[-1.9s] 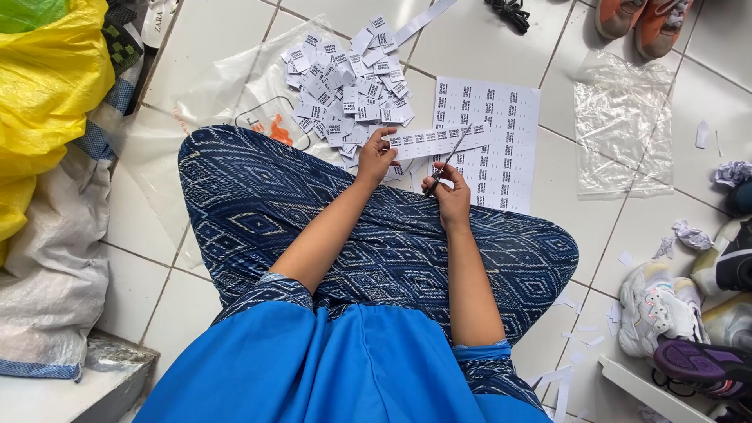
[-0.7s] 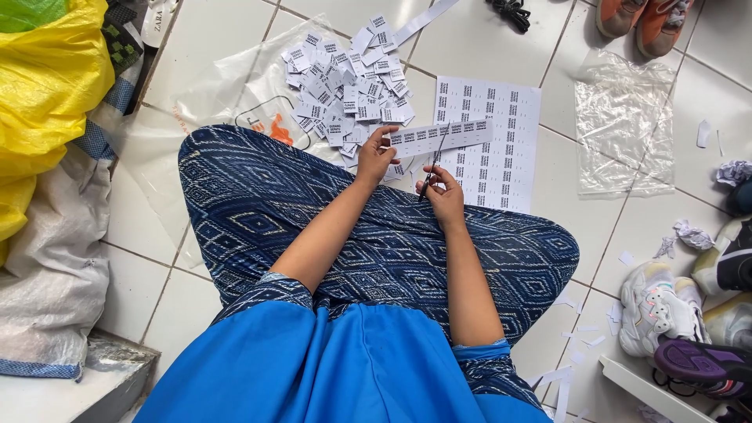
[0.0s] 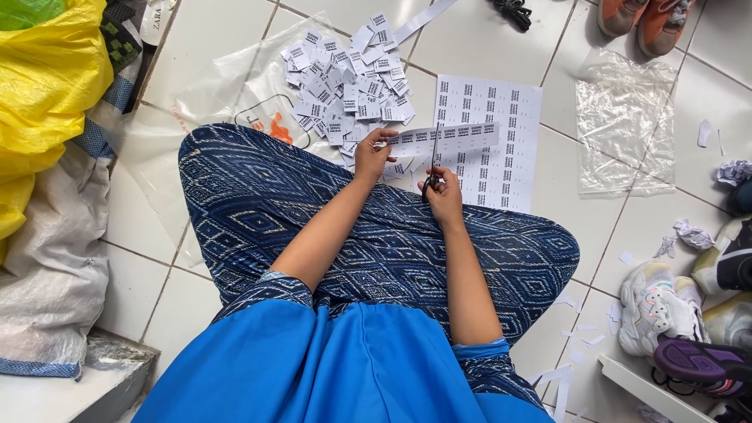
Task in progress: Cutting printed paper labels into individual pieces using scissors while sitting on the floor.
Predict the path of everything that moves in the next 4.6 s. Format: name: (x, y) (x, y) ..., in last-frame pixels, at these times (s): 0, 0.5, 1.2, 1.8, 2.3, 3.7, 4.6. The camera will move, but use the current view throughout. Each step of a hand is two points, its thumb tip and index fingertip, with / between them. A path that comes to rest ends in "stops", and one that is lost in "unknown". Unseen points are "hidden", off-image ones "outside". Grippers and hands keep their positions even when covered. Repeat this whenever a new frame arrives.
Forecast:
black-handled scissors: (432, 170) (430, 173) (419, 181) (417, 185) (420, 182) stops
printed paper label strip: (441, 140) (436, 132) (426, 115) (435, 129) (444, 138) stops
left hand: (389, 148)/(397, 131) (393, 145)/(393, 119) (383, 134)/(380, 112) (394, 141)/(390, 119) (402, 147)/(398, 124) (407, 155)/(402, 130) (408, 155)/(403, 132)
right hand: (419, 182)/(429, 170) (408, 185)/(425, 175) (405, 190)/(408, 182) (402, 191)/(407, 187) (405, 185)/(411, 188) stops

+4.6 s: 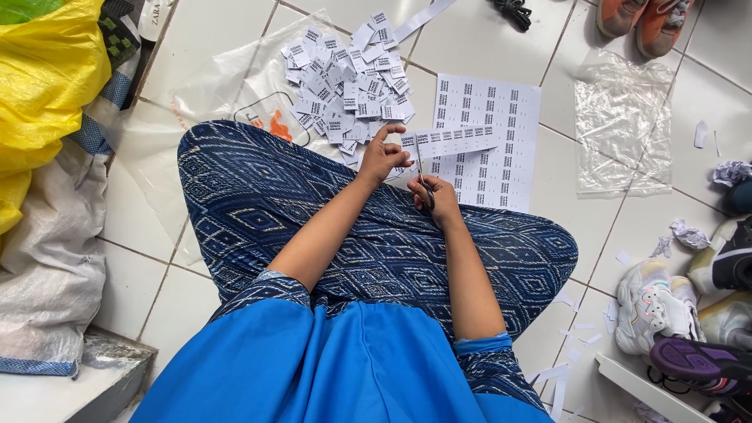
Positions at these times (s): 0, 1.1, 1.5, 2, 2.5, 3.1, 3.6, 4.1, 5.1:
black-handled scissors: (422, 179) (422, 180) (423, 181) (424, 180) (435, 176) (446, 172) (444, 168) stops
small cut paper label: hidden hidden hidden (411, 152) (362, 127) stops
left hand: (408, 154)/(403, 131) (410, 159)/(406, 136) (411, 160)/(407, 138) (410, 160)/(406, 138) (367, 135)/(351, 111) (411, 182)/(420, 166) (411, 174)/(417, 156) (406, 162)/(410, 135) (395, 146)/(393, 120)
right hand: (407, 180)/(411, 183) (407, 180)/(411, 185) (408, 180)/(413, 187) (408, 183)/(414, 187) (415, 173)/(421, 176) (426, 166)/(433, 171) (421, 166)/(429, 171) (422, 165)/(429, 168) (422, 168)/(431, 162)

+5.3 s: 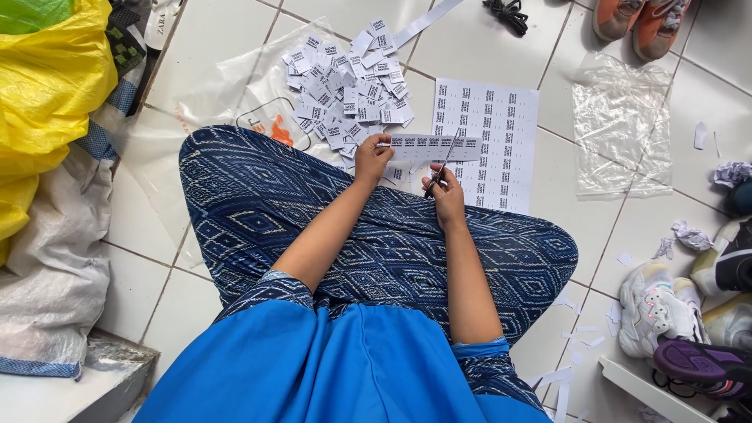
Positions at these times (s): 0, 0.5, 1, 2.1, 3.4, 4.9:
black-handled scissors: (442, 169) (442, 170) (445, 169) (444, 168) (443, 169) (419, 185)
left hand: (391, 149)/(391, 137) (386, 148)/(387, 139) (388, 146)/(388, 136) (387, 145)/(386, 135) (387, 148)/(386, 125) (405, 160)/(400, 136)
right hand: (422, 177)/(431, 165) (422, 177)/(433, 163) (424, 177)/(437, 164) (420, 179)/(434, 167) (418, 180)/(434, 169) (406, 186)/(406, 189)

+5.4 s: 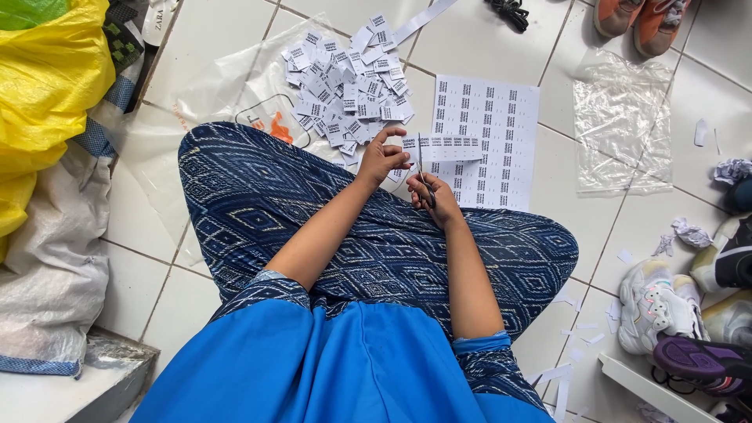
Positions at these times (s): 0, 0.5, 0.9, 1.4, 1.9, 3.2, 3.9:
small cut paper label: hidden hidden hidden hidden hidden (413, 155) (360, 119)
left hand: (409, 156)/(404, 132) (408, 156)/(403, 132) (408, 156)/(402, 133) (408, 156)/(401, 134) (410, 159)/(404, 137) (414, 163)/(408, 141) (367, 132)/(348, 112)

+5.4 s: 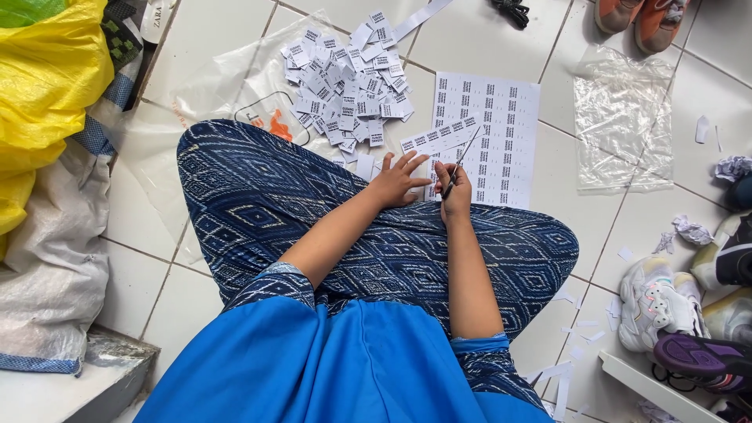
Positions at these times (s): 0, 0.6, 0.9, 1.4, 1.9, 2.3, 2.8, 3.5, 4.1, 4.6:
black-handled scissors: (455, 170) (453, 174) (446, 176) (450, 169) (445, 167) (441, 170) (445, 166) (449, 159) (482, 161) (504, 168)
printed paper label strip: (441, 137) (441, 137) (440, 138) (442, 138) (440, 136) (440, 138) (438, 154) (439, 140) (443, 137) (449, 151)
left hand: (415, 198)/(429, 183) (407, 181)/(412, 171) (401, 181)/(409, 170) (396, 173)/(402, 156) (408, 172)/(416, 145) (405, 166)/(408, 139) (403, 174)/(406, 137) (401, 148)/(404, 137) (400, 140)/(404, 131) (406, 144)/(410, 136)
right hand: (437, 161)/(441, 167) (428, 175)/(441, 180) (435, 190)/(443, 188) (429, 183)/(443, 177) (425, 178)/(438, 170) (423, 180)/(434, 172) (426, 174)/(439, 169) (423, 166)/(442, 163) (460, 158)/(474, 161) (477, 165)/(499, 165)

